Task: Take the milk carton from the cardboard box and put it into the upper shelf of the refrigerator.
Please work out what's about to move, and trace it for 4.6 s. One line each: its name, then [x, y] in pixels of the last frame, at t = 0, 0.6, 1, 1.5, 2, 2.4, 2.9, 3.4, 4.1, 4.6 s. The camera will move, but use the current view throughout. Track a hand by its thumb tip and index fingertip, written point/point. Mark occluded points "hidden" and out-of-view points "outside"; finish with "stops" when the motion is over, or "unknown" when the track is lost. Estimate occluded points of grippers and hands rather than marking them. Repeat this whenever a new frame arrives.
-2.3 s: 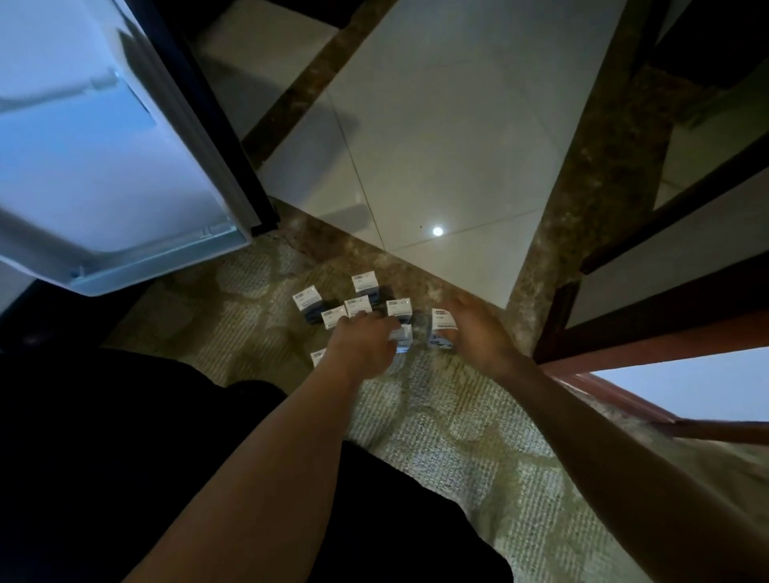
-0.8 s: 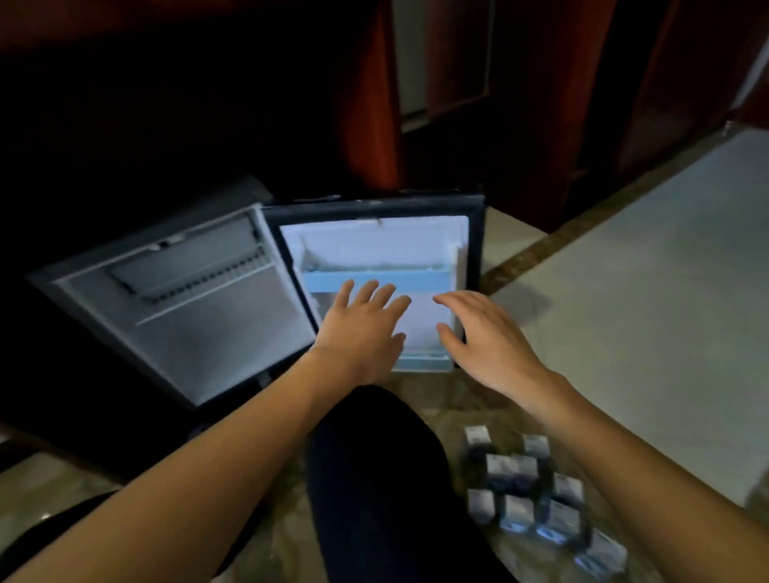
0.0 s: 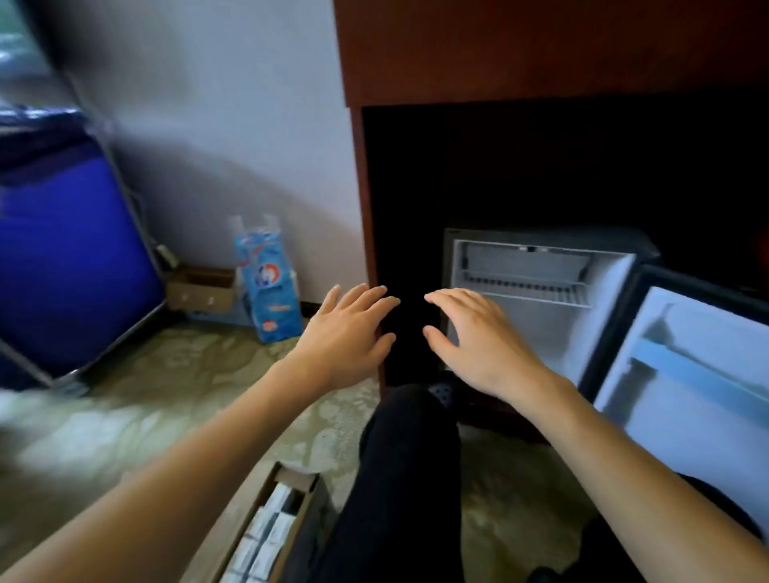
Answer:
blue and white milk carton: hidden outside outside outside outside outside [253, 489] [399, 338] [494, 296] [497, 278]
blue and white milk carton: hidden outside outside outside outside outside [284, 469] [428, 334] [516, 297] [520, 283]
left hand: [395, 331]/[398, 291] [251, 482]/[249, 447] outside outside outside outside [267, 486]/[257, 467] [407, 339]/[404, 321] [498, 306]/[496, 290] [502, 287]/[501, 270]
right hand: [425, 322]/[426, 288] [268, 477]/[262, 446] [247, 569]/[233, 540] outside [252, 578]/[234, 582] [242, 580]/[226, 568] [287, 472]/[284, 450] [432, 341]/[430, 320] [517, 310]/[517, 291] [519, 295]/[523, 277]

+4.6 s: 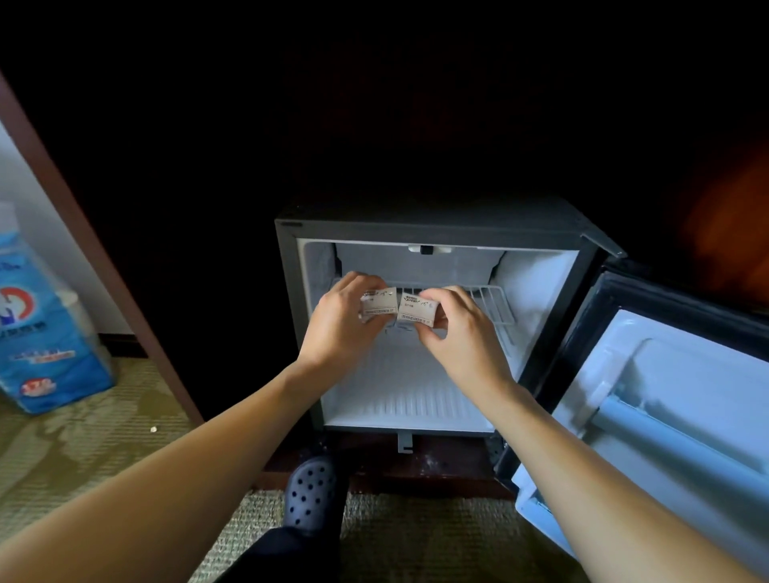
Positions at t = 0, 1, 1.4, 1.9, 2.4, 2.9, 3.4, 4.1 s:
blue and white milk carton: [379, 307] [378, 278] [376, 266] stops
blue and white milk carton: [417, 313] [409, 280] [406, 268] stops
left hand: [390, 316]/[386, 288] [379, 294]/[377, 272] [381, 286]/[369, 277] [380, 290]/[365, 282] [358, 387]/[348, 345] outside/[88, 510] outside outside
right hand: [418, 328]/[422, 298] [405, 301]/[409, 280] [406, 292]/[406, 286] [397, 292]/[411, 281] [393, 376]/[402, 341] outside/[122, 475] outside outside

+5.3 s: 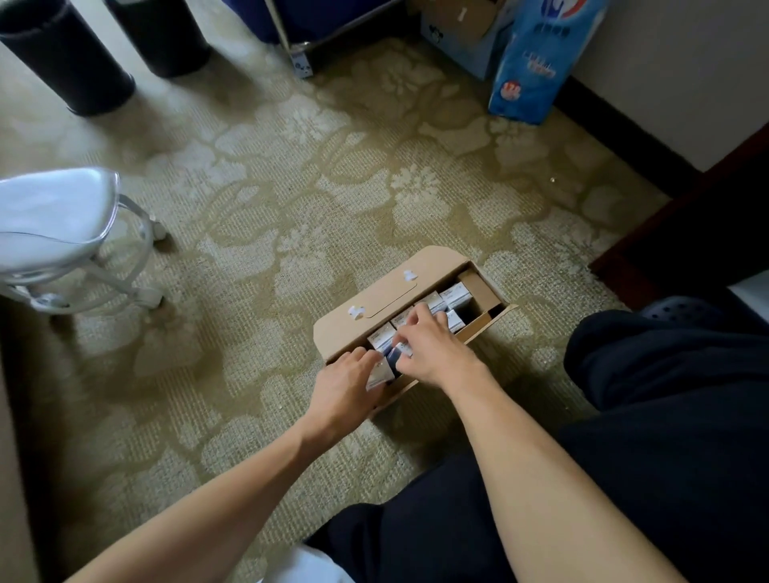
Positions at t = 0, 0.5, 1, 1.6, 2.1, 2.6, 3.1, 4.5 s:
blue and white milk carton: [380, 373] [407, 364] [568, 320] outside outside outside outside outside
blue and white milk carton: [406, 350] [433, 350] [585, 311] outside outside outside outside outside
left hand: [390, 380]/[382, 356] [413, 365]/[409, 334] [548, 318]/[551, 278] outside outside outside outside outside
right hand: [405, 356]/[398, 340] [450, 356]/[425, 336] [614, 299]/[581, 272] outside outside outside outside outside

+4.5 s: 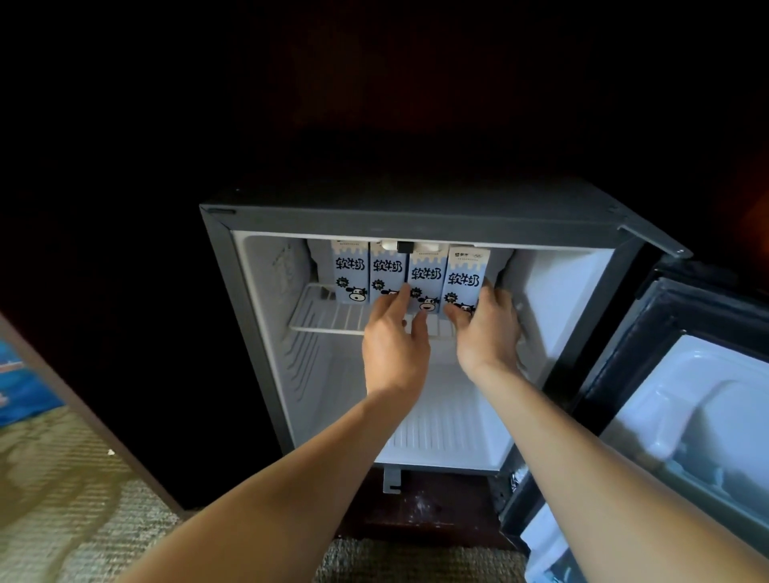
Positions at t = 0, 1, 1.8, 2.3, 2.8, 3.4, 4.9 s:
left hand: [417, 309]/[405, 281] [411, 365]/[424, 324] unknown
right hand: [449, 304]/[474, 287] [458, 336]/[468, 319] outside unknown

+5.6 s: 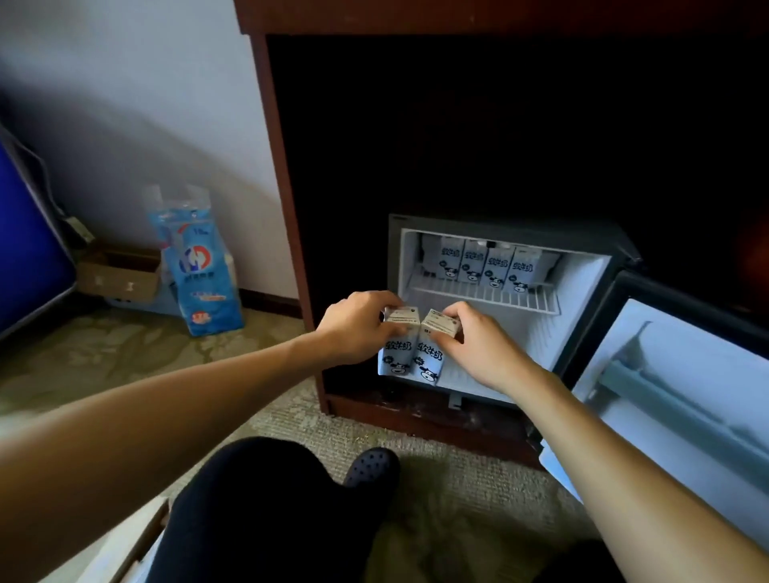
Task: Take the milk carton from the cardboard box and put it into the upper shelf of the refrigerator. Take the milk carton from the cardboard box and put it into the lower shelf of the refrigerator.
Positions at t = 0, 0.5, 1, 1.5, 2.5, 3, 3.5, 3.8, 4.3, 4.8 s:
blue and white milk carton: [398, 343] [428, 350] [434, 340] [434, 333] [433, 326] stops
blue and white milk carton: [433, 346] [454, 347] [452, 341] [454, 336] [452, 328] stops
left hand: [412, 327]/[406, 303] [428, 345]/[430, 331] [426, 341]/[430, 320] [428, 346]/[434, 333] [433, 349]/[423, 335] [420, 399]/[424, 376] [295, 416]/[294, 382] [161, 473]/[167, 428] outside outside/[138, 563]
right hand: [431, 334]/[439, 320] [459, 345]/[464, 332] [453, 342]/[457, 329] [451, 349]/[452, 342] [447, 350]/[453, 345] [428, 395]/[441, 370] [340, 378]/[336, 334] [223, 423]/[215, 362] outside/[126, 542] outside/[145, 570]

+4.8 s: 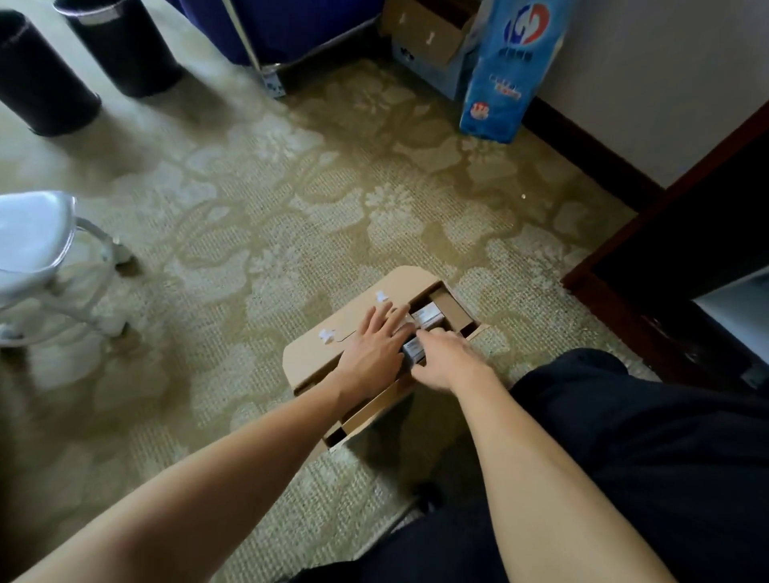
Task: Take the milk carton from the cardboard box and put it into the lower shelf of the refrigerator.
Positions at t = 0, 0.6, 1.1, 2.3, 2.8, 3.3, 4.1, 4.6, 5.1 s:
blue and white milk carton: [406, 325] [398, 335] [403, 336] [413, 341] [577, 314] outside outside outside outside
blue and white milk carton: [415, 349] [413, 349] [425, 338] [486, 315] [732, 311] outside outside outside outside
left hand: [403, 351]/[415, 318] [385, 358]/[398, 336] [396, 356]/[409, 331] [412, 347]/[424, 334] [583, 309]/[605, 302] outside outside outside outside
right hand: [415, 363]/[419, 327] [410, 358]/[417, 327] [419, 349]/[425, 325] [491, 316]/[497, 283] [765, 307]/outside outside outside outside outside

